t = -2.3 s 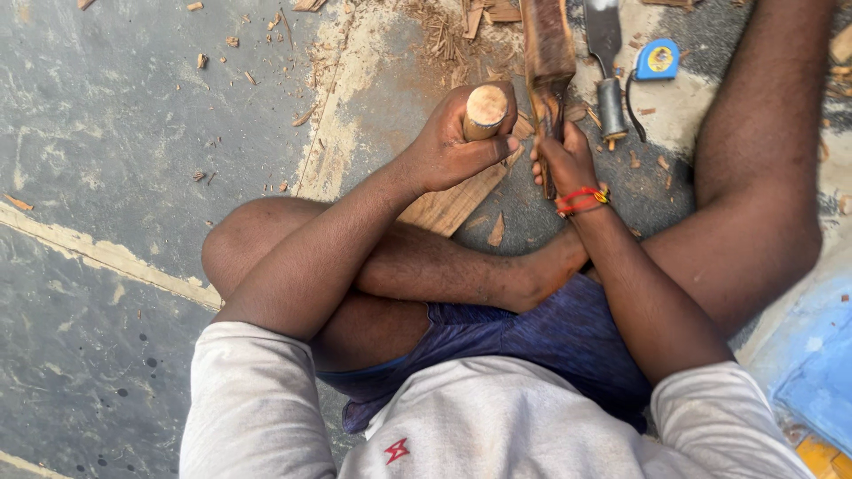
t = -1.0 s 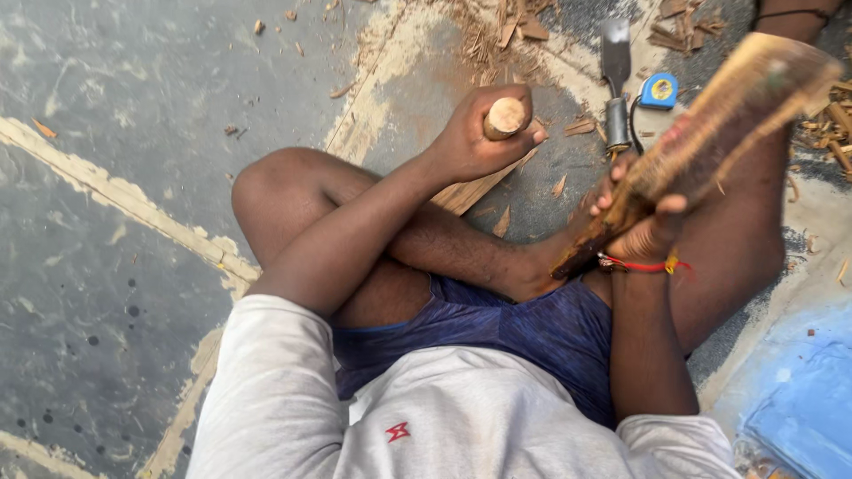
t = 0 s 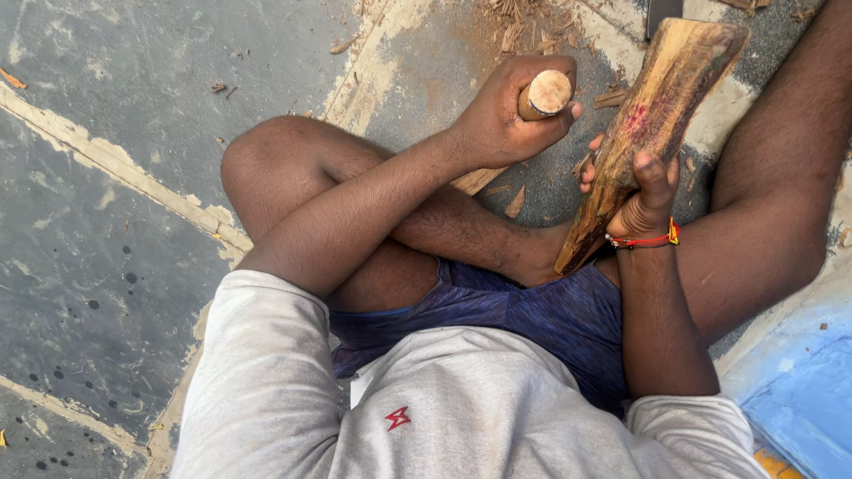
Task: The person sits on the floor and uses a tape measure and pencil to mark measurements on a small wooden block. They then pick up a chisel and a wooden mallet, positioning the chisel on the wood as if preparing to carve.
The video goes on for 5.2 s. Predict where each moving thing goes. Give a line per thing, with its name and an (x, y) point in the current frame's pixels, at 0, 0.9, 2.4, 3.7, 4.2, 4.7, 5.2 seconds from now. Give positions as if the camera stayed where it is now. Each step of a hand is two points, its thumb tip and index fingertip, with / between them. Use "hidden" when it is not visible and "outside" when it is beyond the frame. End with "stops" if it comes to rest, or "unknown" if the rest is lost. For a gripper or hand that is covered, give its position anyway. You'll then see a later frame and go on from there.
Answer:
wooden-handled chisel: (543, 97) (537, 98) (509, 81) (512, 73) (504, 63) (513, 59) (546, 70)
club-shaped wooden mallet: (646, 133) (698, 125) (595, 158) (758, 135) (619, 89) (586, 177) (561, 162)
left hand: (582, 111)/(548, 112) (571, 111)/(545, 114) (559, 91)/(528, 95) (552, 83)/(529, 90) (535, 75)/(511, 84) (554, 65)/(531, 66) (580, 82)/(566, 71)
right hand: (643, 153)/(623, 126) (676, 169)/(683, 98) (614, 166)/(590, 136) (594, 157)/(624, 85) (621, 143)/(694, 43) (609, 177)/(587, 148) (580, 158)/(550, 146)

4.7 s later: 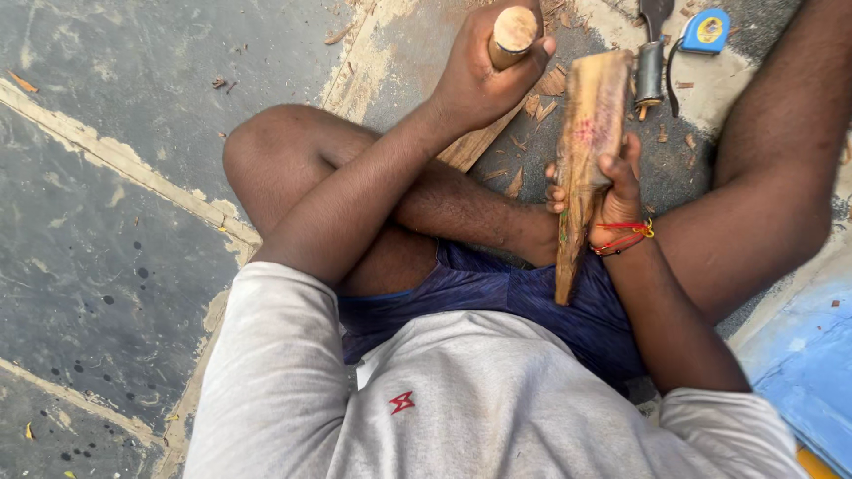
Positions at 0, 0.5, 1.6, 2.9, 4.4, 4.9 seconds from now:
wooden-handled chisel: (510, 40) (543, 49) hidden (524, 12) hidden hidden
club-shaped wooden mallet: (587, 160) (562, 147) (570, 133) (693, 77) (595, 148) (591, 144)
left hand: (552, 44)/(528, 47) (578, 61)/(564, 50) (563, 25)/(561, 29) (551, 15)/(538, 29) unknown
right hand: (610, 158)/(588, 132) (580, 141)/(550, 132) (577, 147)/(560, 121) (714, 90)/(714, 30) (601, 149)/(588, 130) (596, 147)/(581, 128)

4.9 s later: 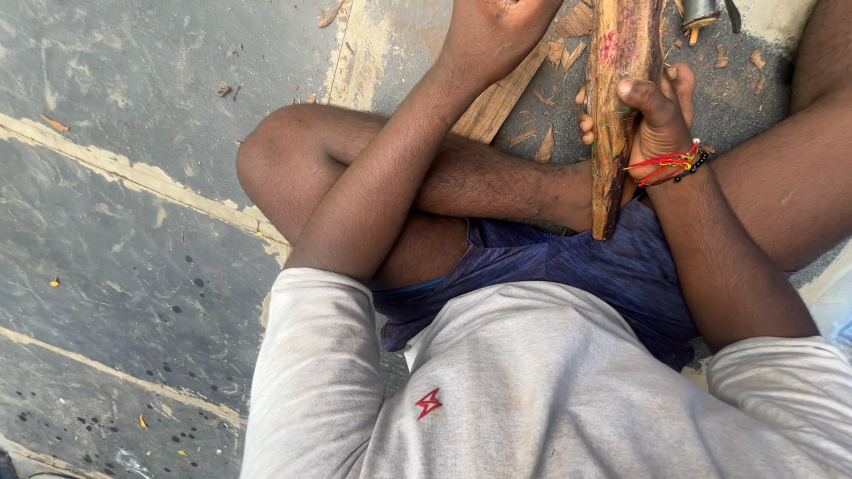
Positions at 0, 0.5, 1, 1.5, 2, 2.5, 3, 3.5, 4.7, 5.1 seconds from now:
wooden-handled chisel: hidden hidden outside (524, 2) (512, 4) (502, 9) (496, 5) outside outside (522, 0)
club-shaped wooden mallet: (620, 82) (619, 81) (802, 60) (634, 28) (599, 91) (598, 71) (645, 25) outside (625, 48) (659, 20)
right hand: (625, 85)/(607, 65) (623, 84)/(603, 66) (674, 78)/outside (688, 69)/outside (603, 92)/(594, 69) (604, 71)/(585, 69) (656, 63)/outside (745, 8)/outside (600, 97)/(622, 38) (676, 64)/outside

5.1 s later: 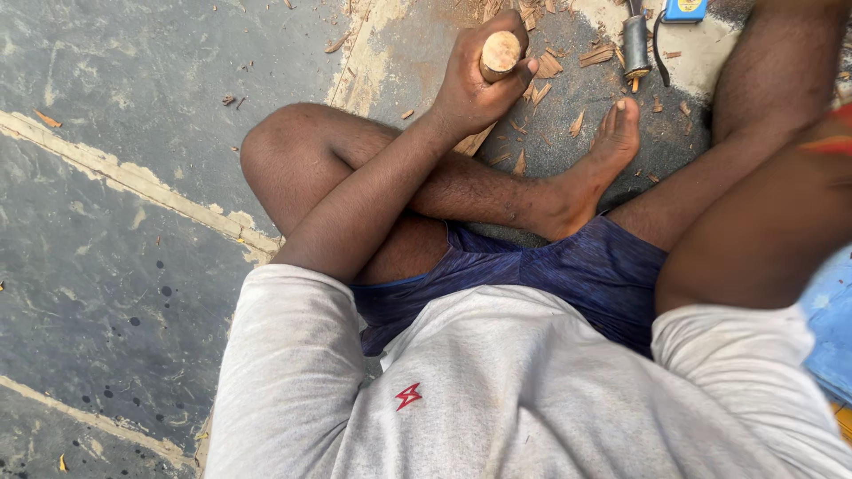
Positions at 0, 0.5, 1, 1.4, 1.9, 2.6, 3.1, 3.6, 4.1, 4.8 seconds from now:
wooden-handled chisel: (498, 59) (428, 6) (487, 21) (522, 33) (531, 7) (528, 3) (514, 13) (465, 34) outside (511, 15)
club-shaped wooden mallet: (600, 87) (637, 56) (703, 59) (722, 83) hidden hidden outside (651, 24) (815, 93) (680, 5)
left hand: (534, 63)/(510, 66) outside/(463, 0) (525, 19)/(504, 33) (553, 37)/(537, 36) (559, 7)/(548, 6) (557, 13)/(547, 2) (551, 25)/(542, 15) outside outside (550, 14)/(533, 20)
right hand: (612, 109)/(664, 14) (641, 93)/(628, 55) (589, 126)/(604, 111) (622, 119)/(638, 112) (688, 29)/(715, 23) outside (648, 14)/(678, 2) (595, 83)/(599, 87) (686, 74)/(693, 80) (716, 35)/(736, 36)

